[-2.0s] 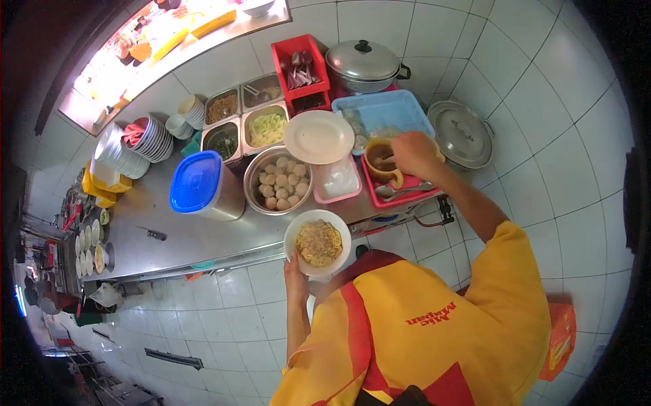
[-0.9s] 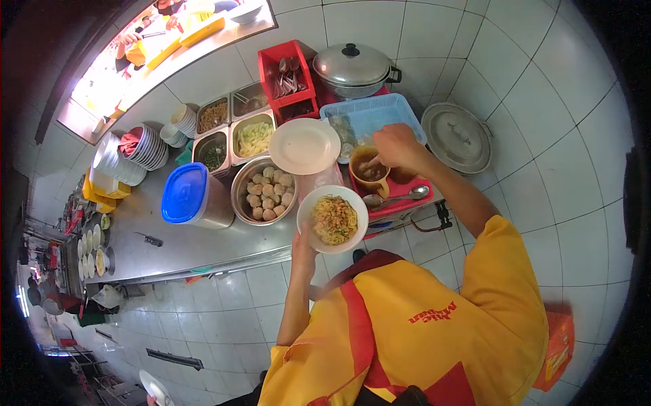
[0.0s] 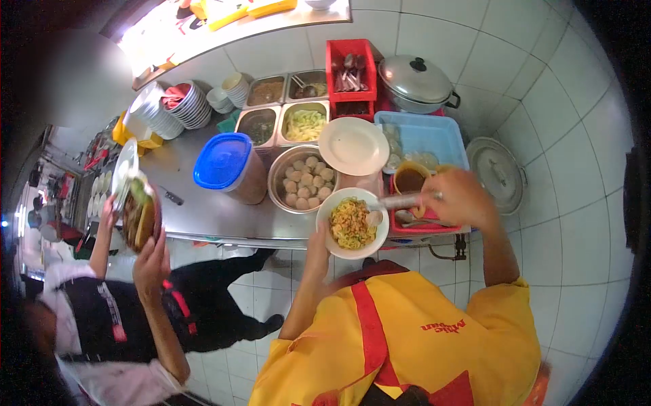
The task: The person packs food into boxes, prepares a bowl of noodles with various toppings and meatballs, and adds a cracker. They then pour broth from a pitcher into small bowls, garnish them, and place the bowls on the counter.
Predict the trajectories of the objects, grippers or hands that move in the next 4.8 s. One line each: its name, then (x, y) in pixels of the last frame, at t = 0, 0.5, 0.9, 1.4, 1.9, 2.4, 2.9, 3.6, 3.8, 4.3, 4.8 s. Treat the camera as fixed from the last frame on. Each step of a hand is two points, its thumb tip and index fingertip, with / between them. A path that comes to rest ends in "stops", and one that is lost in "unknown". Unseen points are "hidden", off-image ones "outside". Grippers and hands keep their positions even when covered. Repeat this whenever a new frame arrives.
white bowl of noodles: (352, 223) (306, 262) (281, 276) (281, 274) (290, 271) (285, 245) (282, 228) (268, 260) (267, 278) (242, 260) (198, 242)
metal tongs: (401, 202) (316, 167) (296, 213) (306, 175) stops
meatball: (374, 217) (322, 250) (294, 263) (295, 262) (297, 248) (299, 232) (296, 211) (276, 240) (270, 257) (245, 242) (200, 229)
white plate: (354, 146) (347, 146) (295, 178) (290, 180) stops
metal fork: hidden hidden hidden hidden hidden (323, 39) (311, 133) (300, 260) (308, 276) (282, 260) (226, 248)
metal spoon: hidden hidden hidden hidden hidden hidden hidden hidden hidden (358, 117) (209, 237)
left hand: (320, 220)/(329, 219) (277, 268)/(284, 261) (255, 289)/(265, 280) (255, 284)/(265, 274) (263, 279)/(274, 272) (254, 256)/(265, 250) (252, 242)/(261, 230) (243, 281)/(249, 268) (244, 300)/(251, 287) (218, 280)/(227, 268) (178, 253)/(188, 245)
right hand: (421, 193)/(428, 187) (337, 169)/(337, 163) (298, 209)/(303, 201) (340, 101)/(343, 103) (350, 57)/(353, 64) (337, 40)/(345, 45) (306, 231)/(306, 226) (347, 112)/(349, 113) (338, 104)/(348, 95) (372, 123)/(378, 122) (191, 229)/(201, 226)

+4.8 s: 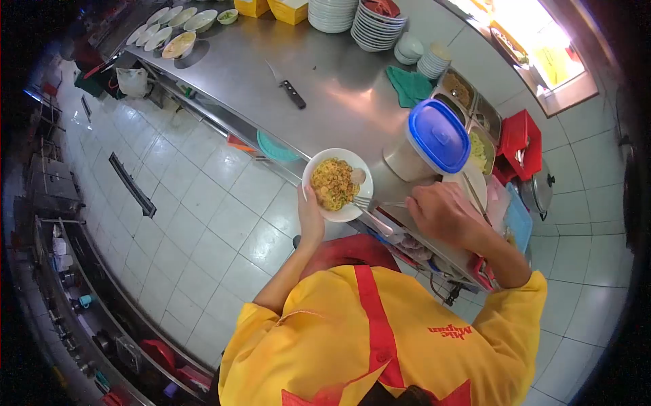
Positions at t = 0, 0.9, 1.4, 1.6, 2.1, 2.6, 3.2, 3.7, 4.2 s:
white bowl of noodles: (338, 185) (324, 115) (340, 96) stops
meatball: (358, 176) (344, 114) (352, 100) stops
metal fork: (370, 214) (332, 158) (329, 131) (327, 117) stops
metal spoon: (392, 204) (328, 164) (329, 138) (323, 116) stops
yellow fried cracker: hidden hidden hidden hidden hidden hidden hidden (279, 62) (343, 64)
left hand: (306, 184)/(314, 177) (299, 91)/(310, 101) (234, 131)/(241, 134) (252, 124)/(257, 124) (215, 149)/(215, 143) (212, 152)/(212, 144) (217, 139)/(223, 135) (244, 132)/(251, 124) (236, 141)/(240, 145)
right hand: (415, 198)/(427, 202) (345, 121)/(344, 117) (356, 110)/(358, 111) (344, 108)/(351, 106) (239, 152)/(242, 153) (236, 142)/(239, 146) (239, 135)/(243, 134) (296, 76)/(296, 77) (368, 73)/(366, 66)

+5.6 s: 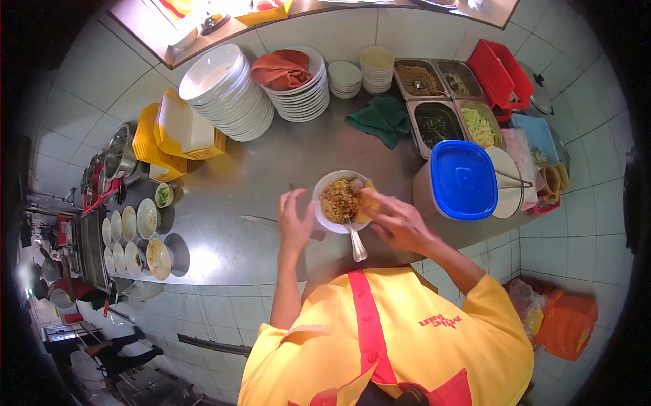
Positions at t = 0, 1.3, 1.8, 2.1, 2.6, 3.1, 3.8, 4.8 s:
white bowl of noodles: (344, 201) (314, 81) (250, 4) stops
meatball: (357, 185) (339, 56) hidden hidden hidden hidden hidden hidden
metal fork: (357, 241) (370, 136) hidden hidden hidden hidden hidden hidden
metal spoon: (354, 242) (366, 137) hidden hidden hidden hidden hidden hidden
yellow fried cracker: (365, 204) (362, 63) outside stops
open yellow food box: (263, 10) outside outside stops
left hand: (311, 201)/(303, 190) outside (191, 212)/(197, 207) (276, 243)/(282, 233) (395, 257)/(411, 244) (363, 234)/(374, 219) (340, 238)/(337, 227) (327, 212)/(327, 201)
right hand: (381, 223)/(374, 214) (356, 101)/(348, 102) (256, 1)/(261, 3) (241, 40)/(244, 50) (431, 270)/(427, 238) unknown

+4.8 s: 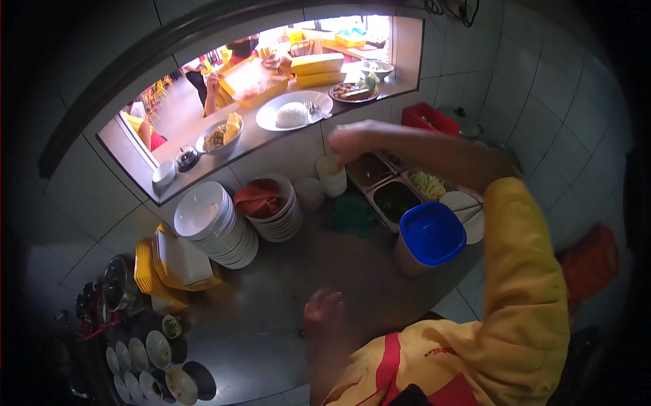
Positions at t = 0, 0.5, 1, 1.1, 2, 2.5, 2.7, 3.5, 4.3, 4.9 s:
small cream bowl: (330, 165) (328, 168) (326, 241) (333, 253) (358, 214) (261, 181) (200, 178) (187, 164) stops
orange pitcher of broth: (504, 186) (504, 186) (504, 186) (504, 186) (504, 186) (504, 186) (504, 186) (504, 186) (503, 183) (444, 116)
left hand: (338, 302)/(335, 294) (323, 309)/(319, 302) (306, 226)/(327, 221) (317, 237)/(332, 233) (342, 199)/(352, 196) (259, 230)/(281, 215) (265, 269)/(287, 255) (330, 289)/(348, 301) (363, 274)/(373, 278) (307, 323)/(319, 324)
right hand: (337, 164)/(346, 151) (319, 176)/(330, 156) (350, 193)/(351, 177) (385, 197)/(386, 194) (372, 197)/(369, 197) (285, 189)/(280, 187) (215, 180)/(215, 180) (467, 142)/(472, 143) (515, 188)/(513, 189) (481, 109)/(475, 118)

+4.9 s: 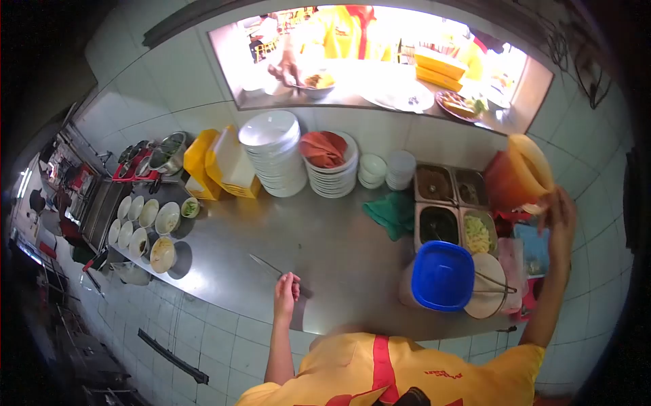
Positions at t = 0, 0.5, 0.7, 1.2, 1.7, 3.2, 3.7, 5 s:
orange pitcher of broth: (520, 174) (297, 114) (297, 99) (304, 94) (309, 92) (494, 140) (548, 292) (537, 288)
left hand: (289, 271)/(298, 279) (245, 285)/(243, 285) (239, 290)/(235, 289) (239, 290)/(235, 289) (238, 290)/(235, 289) (260, 283)/(258, 281) (453, 347)/(457, 335) (525, 305)/(530, 299)
right hand: (557, 189)/(546, 195) (316, 99)/(320, 114) (306, 81)/(311, 93) (303, 70)/(311, 79) (303, 66)/(315, 72) (538, 149)/(529, 159) (553, 305)/(552, 305) (502, 296)/(503, 289)

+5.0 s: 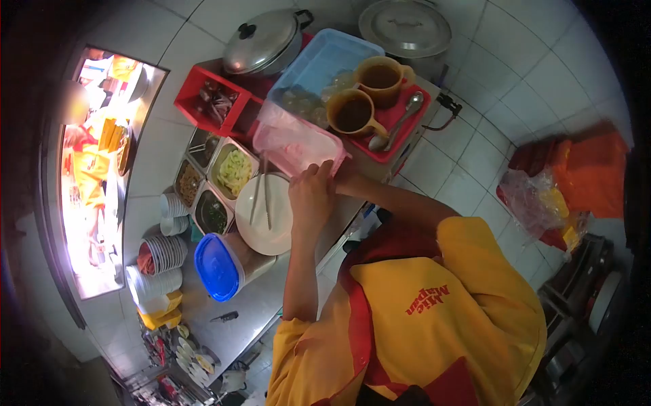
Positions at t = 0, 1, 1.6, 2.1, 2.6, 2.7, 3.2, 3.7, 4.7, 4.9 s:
pink plastic container: (299, 143) (303, 147) (305, 156) (303, 155) stops
left hand: (330, 177)/(329, 161) (331, 177)/(330, 159) (354, 200)/(349, 194) (346, 197)/(344, 195) (345, 199)/(341, 192) (345, 198)/(341, 191) (354, 195)/(347, 186) (356, 196)/(345, 181) stops
right hand: (318, 177)/(314, 169) (331, 188)/(329, 180) (361, 183)/(356, 178) (363, 190)/(355, 184) (357, 190)/(353, 183) stops

